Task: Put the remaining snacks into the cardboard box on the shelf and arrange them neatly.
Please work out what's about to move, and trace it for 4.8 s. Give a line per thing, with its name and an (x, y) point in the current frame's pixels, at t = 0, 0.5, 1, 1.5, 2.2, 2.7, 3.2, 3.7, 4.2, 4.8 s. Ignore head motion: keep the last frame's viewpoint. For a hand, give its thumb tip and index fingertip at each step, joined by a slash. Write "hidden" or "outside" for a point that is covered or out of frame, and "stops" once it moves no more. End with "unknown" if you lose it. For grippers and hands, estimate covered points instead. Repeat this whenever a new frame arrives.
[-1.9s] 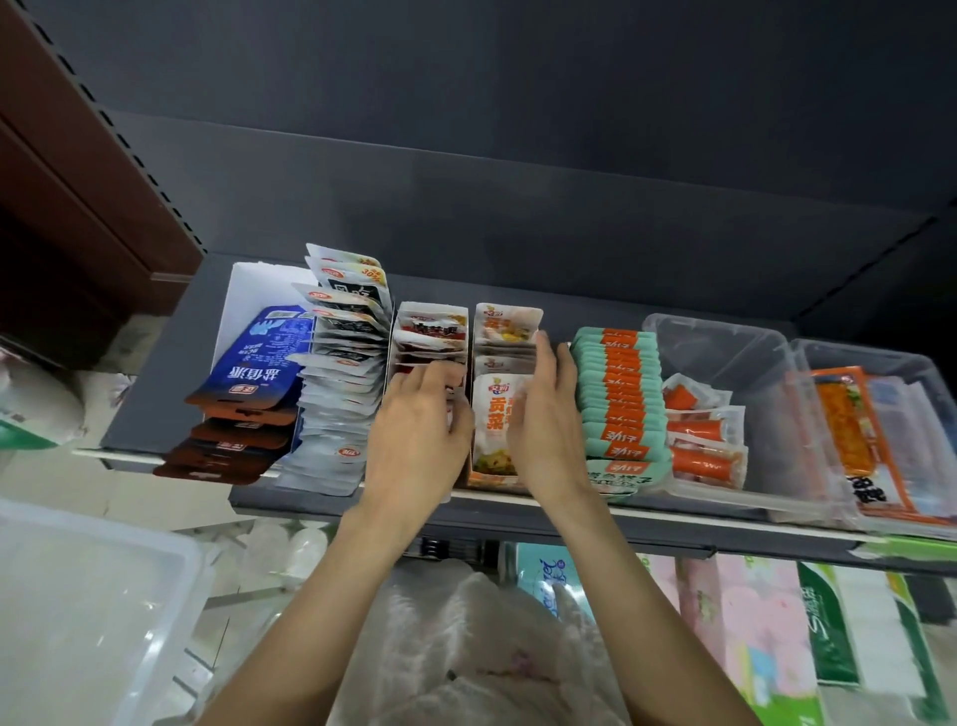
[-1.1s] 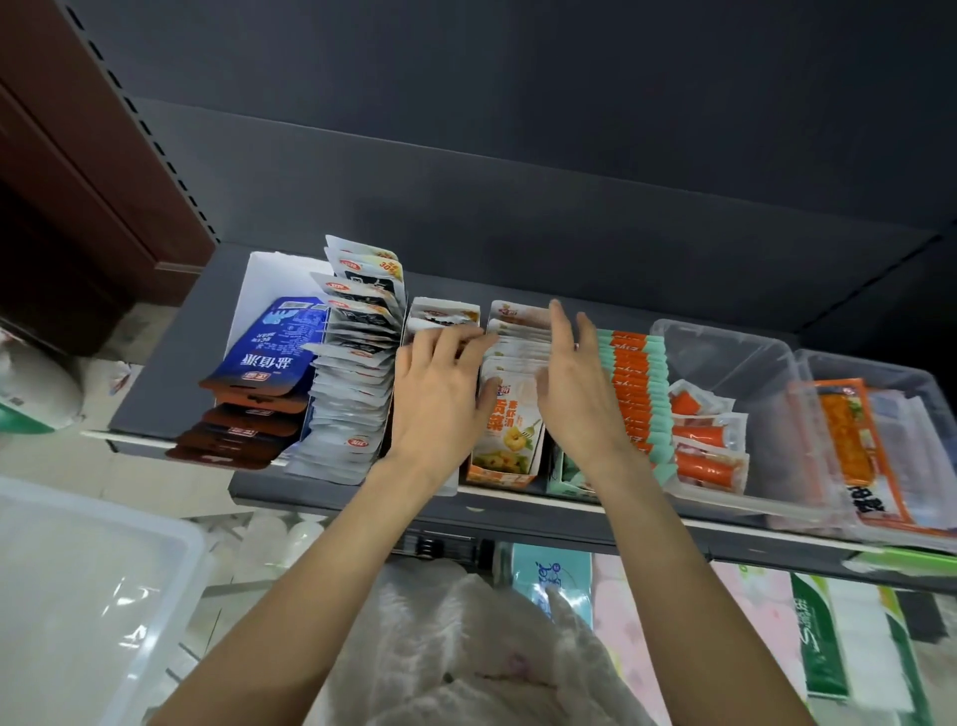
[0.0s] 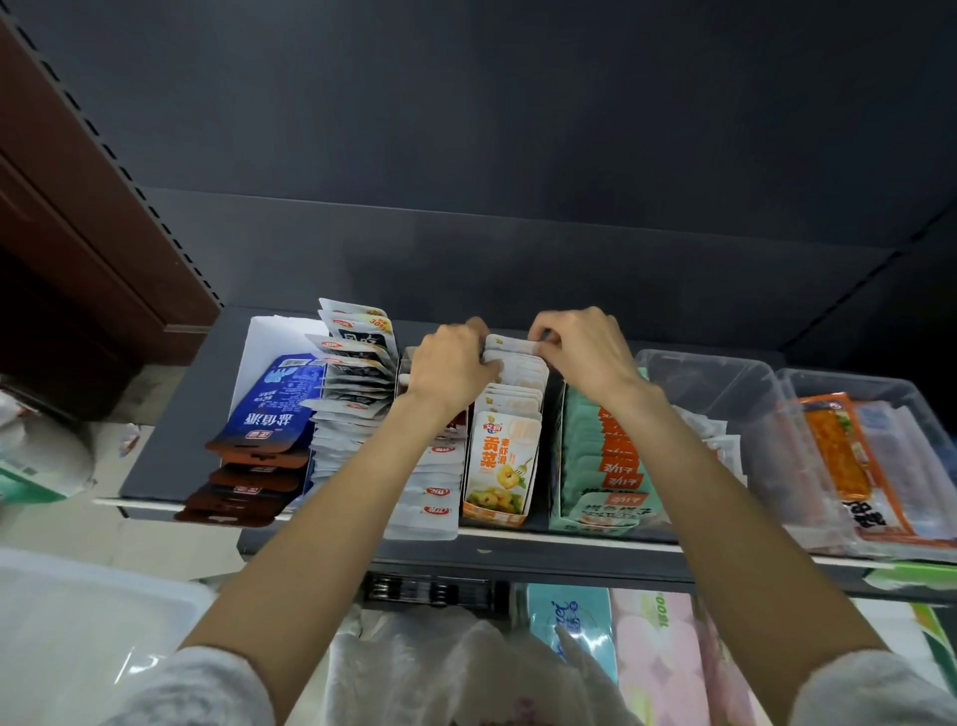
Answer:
bunch of white and orange snack packets: (505, 424) (506, 429) (507, 429) (507, 427) (508, 399) (511, 418) (508, 422) stops
left hand: (497, 357)/(482, 340) (506, 340)/(489, 354) (497, 343)/(502, 347) (501, 343)/(505, 344) (500, 389)/(495, 336) (500, 384)/(498, 324) (471, 387)/(465, 372) (484, 428)/(468, 405) (480, 402)/(475, 404) (480, 408)/(476, 387)
right hand: (538, 337)/(531, 338) (527, 343)/(531, 348) (565, 347)/(537, 349) (557, 333)/(535, 336) (499, 437)/(540, 363) (506, 405)/(546, 344) (555, 380)/(554, 310) (542, 370)/(535, 333) (550, 447)/(557, 439) (530, 450)/(534, 437)

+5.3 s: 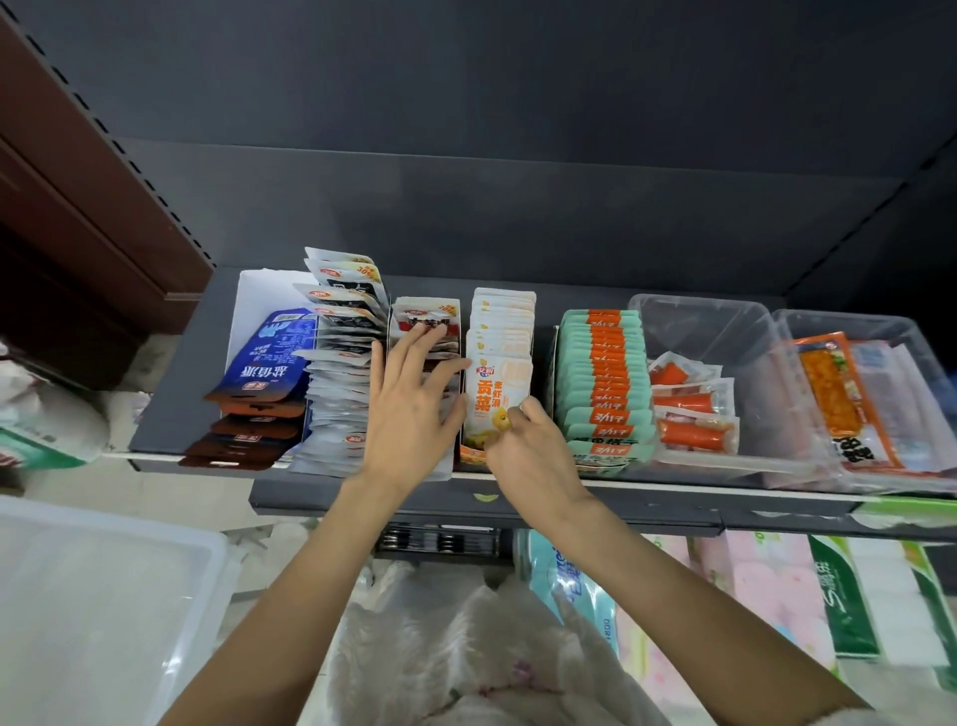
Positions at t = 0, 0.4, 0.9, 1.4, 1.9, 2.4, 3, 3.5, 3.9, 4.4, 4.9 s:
bunch of white and orange snack packets: (498, 374) (502, 374) (506, 379) (508, 378) (461, 393) stops
bunch of red and white snack packets: (426, 344) (426, 344) (426, 344) (426, 344) (379, 377) (352, 368) (370, 367) (381, 371) (378, 362) (385, 356) (365, 360)
left hand: (459, 391)/(461, 359) (479, 386)/(462, 349) (501, 309)/(476, 272) (511, 296)/(502, 249) (391, 390)/(387, 353) (406, 335)/(404, 322) (402, 430)/(419, 393) (391, 398)/(399, 394) (395, 356)/(393, 365) (414, 444)/(420, 414) (365, 398)/(394, 393)
right hand: (536, 485)/(525, 486) (528, 465)/(519, 465) (505, 351)/(544, 289) (511, 355)/(544, 281) (429, 359)/(422, 313) (421, 326)/(424, 301) (441, 331)/(426, 301) (440, 337)/(425, 301) (442, 380)/(440, 323) (453, 366)/(447, 349) (427, 348)/(431, 341)

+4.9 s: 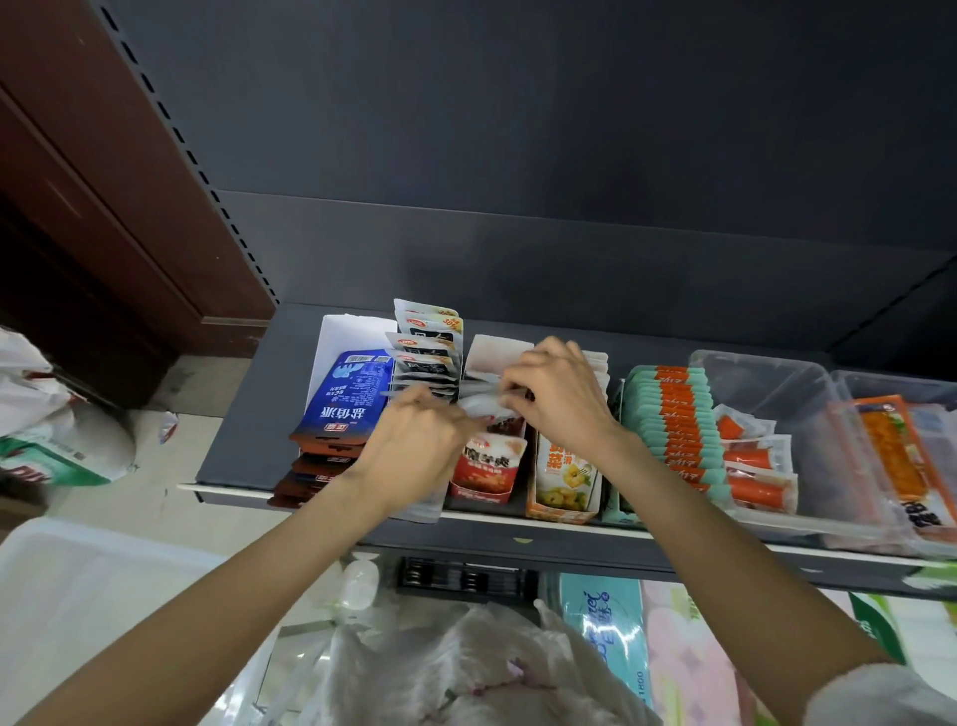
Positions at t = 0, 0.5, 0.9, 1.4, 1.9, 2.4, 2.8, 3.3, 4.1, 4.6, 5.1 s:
bunch of red and white snack packets: (490, 422) (500, 412) (499, 418) (499, 419) (503, 409) (501, 409) (504, 409) (507, 411) (512, 403) (514, 400) (513, 409)
left hand: (444, 444)/(471, 440) (475, 405)/(495, 365) (480, 409)/(492, 370) (491, 430)/(493, 379) (484, 413)/(468, 375) (490, 395)/(478, 348) (488, 414)/(485, 366) (543, 426)/(489, 370) (536, 401)/(497, 358) (539, 391)/(490, 352) (539, 402)/(479, 362)
right hand: (501, 396)/(506, 390) (524, 336)/(524, 315) (507, 337)/(496, 328) (514, 334)/(512, 350) (540, 394)/(527, 368) (531, 413)/(521, 372) (561, 355)/(549, 335) (518, 344)/(513, 343) (511, 340)/(499, 330) (523, 331)/(501, 329) (501, 354)/(511, 367)

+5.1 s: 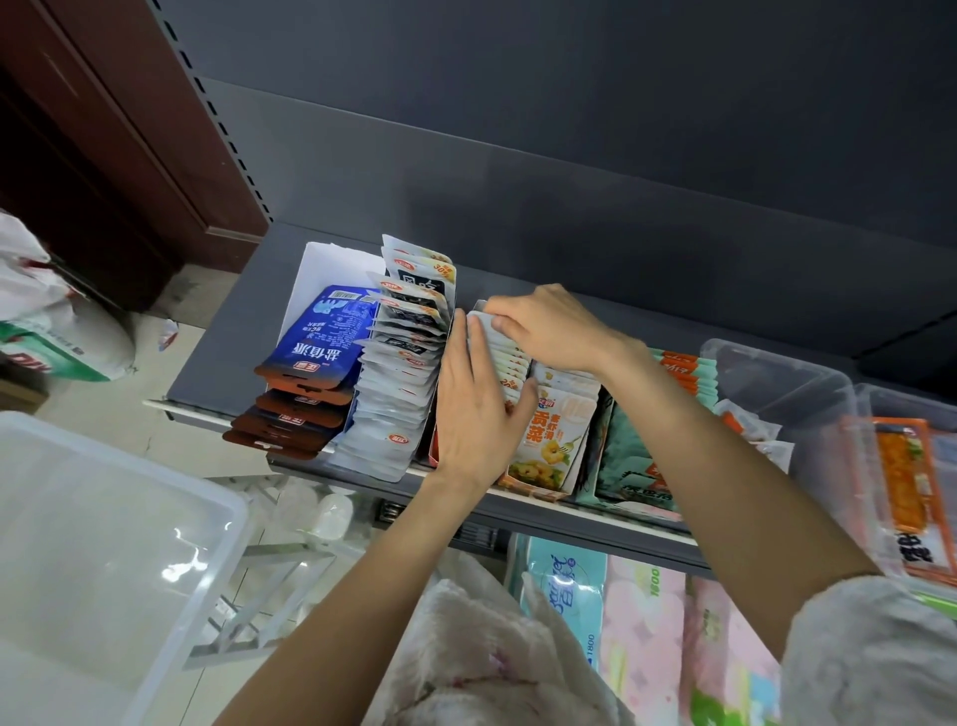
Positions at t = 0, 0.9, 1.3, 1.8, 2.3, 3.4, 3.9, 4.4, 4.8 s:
left hand: (528, 372)/(469, 318) (525, 360)/(488, 310) (514, 366)/(478, 321) (531, 370)/(480, 299) (542, 347)/(490, 287) (526, 386)/(459, 330) (479, 392)/(460, 334) (504, 364)/(498, 303) (512, 343)/(496, 284)
right hand: (495, 312)/(504, 328) (556, 299)/(546, 251) (568, 354)/(559, 323) (528, 308)/(516, 305) (522, 304)/(507, 300) (573, 314)/(557, 283) (504, 419)/(517, 355) (543, 331)/(535, 285) (537, 340)/(524, 303)

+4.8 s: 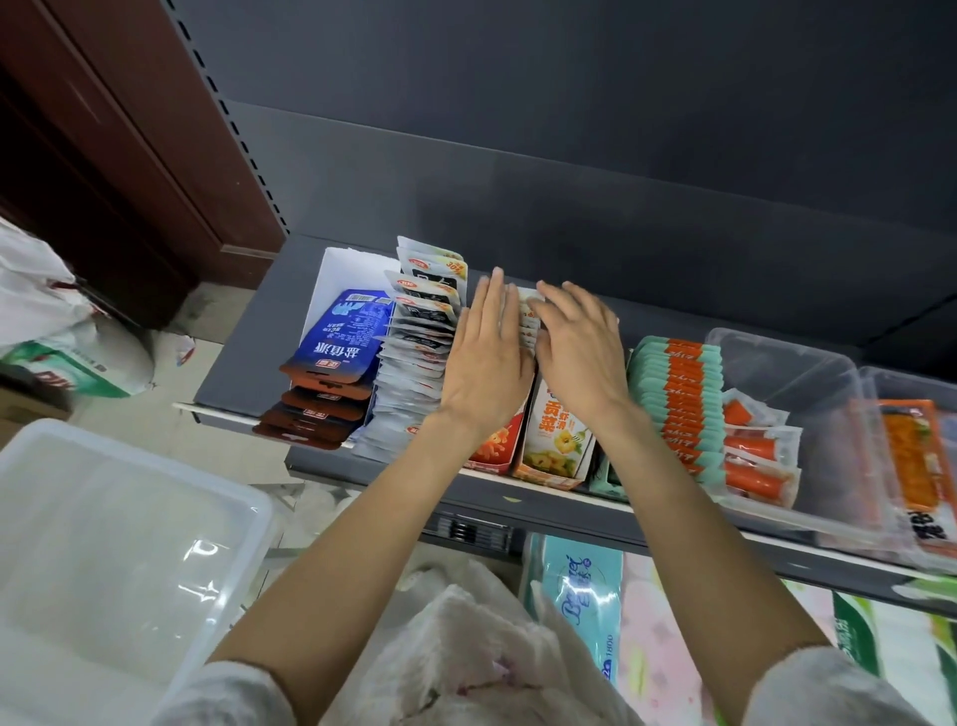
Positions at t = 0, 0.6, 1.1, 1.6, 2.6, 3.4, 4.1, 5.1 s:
bunch of red and white snack packets: (508, 374) (481, 389) stops
bunch of black and silver snack packets: (416, 350) (416, 350) (384, 353) (383, 353) (386, 360) (378, 364) (394, 369) (381, 363)
left hand: (522, 335)/(506, 279) (481, 361)/(488, 336) (391, 328)/(390, 308) (397, 320)/(398, 325) (382, 363)/(412, 335) (381, 343)/(371, 315) (403, 395)/(421, 358) (393, 371)/(382, 350)
right hand: (546, 332)/(533, 298) (530, 307)/(531, 256) (436, 279)/(431, 251) (435, 284)/(432, 263) (430, 313)/(426, 263) (421, 340)/(417, 263) (426, 342)/(418, 265) (413, 368)/(416, 262)

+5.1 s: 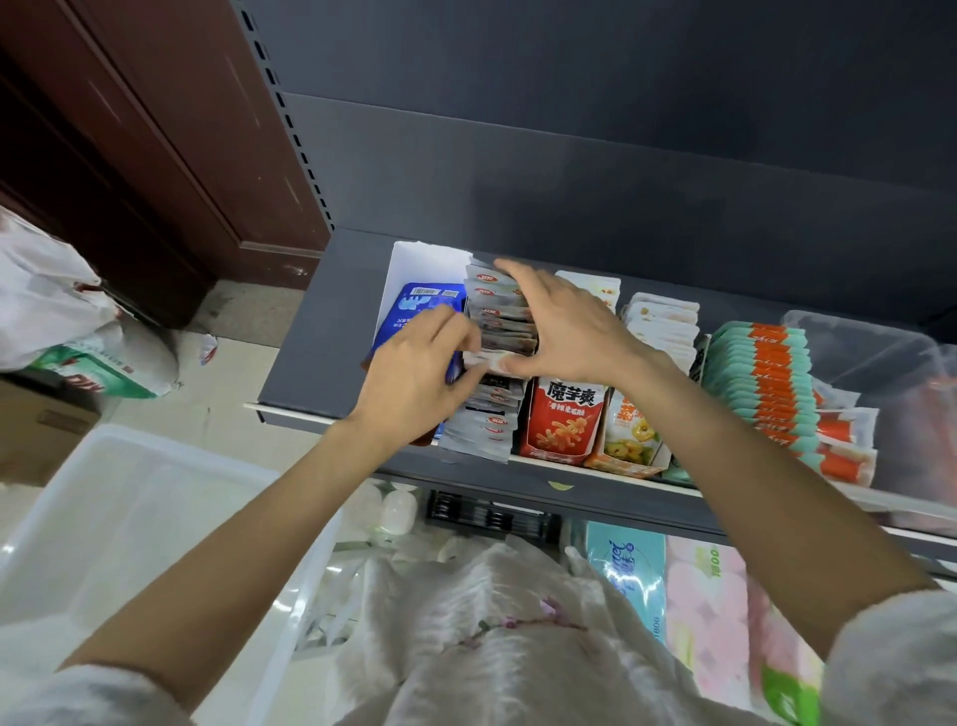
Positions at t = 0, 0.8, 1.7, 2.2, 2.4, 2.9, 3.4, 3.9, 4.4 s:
bunch of black and silver snack packets: (492, 359) (493, 362) (494, 356) (495, 356) (497, 356) (501, 351) (502, 345) (497, 347) (496, 339)
left hand: (478, 366)/(470, 346) (495, 415)/(499, 372) (454, 412)/(470, 391) (488, 379)/(483, 344) (510, 454)/(492, 346) (494, 412)/(478, 314) (490, 314)/(484, 295) (472, 335)/(470, 307) (477, 321)/(466, 292)
right hand: (496, 362)/(497, 255) (499, 364)/(497, 259) (503, 360)/(495, 242) (502, 349)/(502, 249) (499, 361)/(508, 255) (493, 447)/(534, 363) (489, 371)/(544, 320) (507, 369)/(533, 321) (522, 313)/(525, 299)

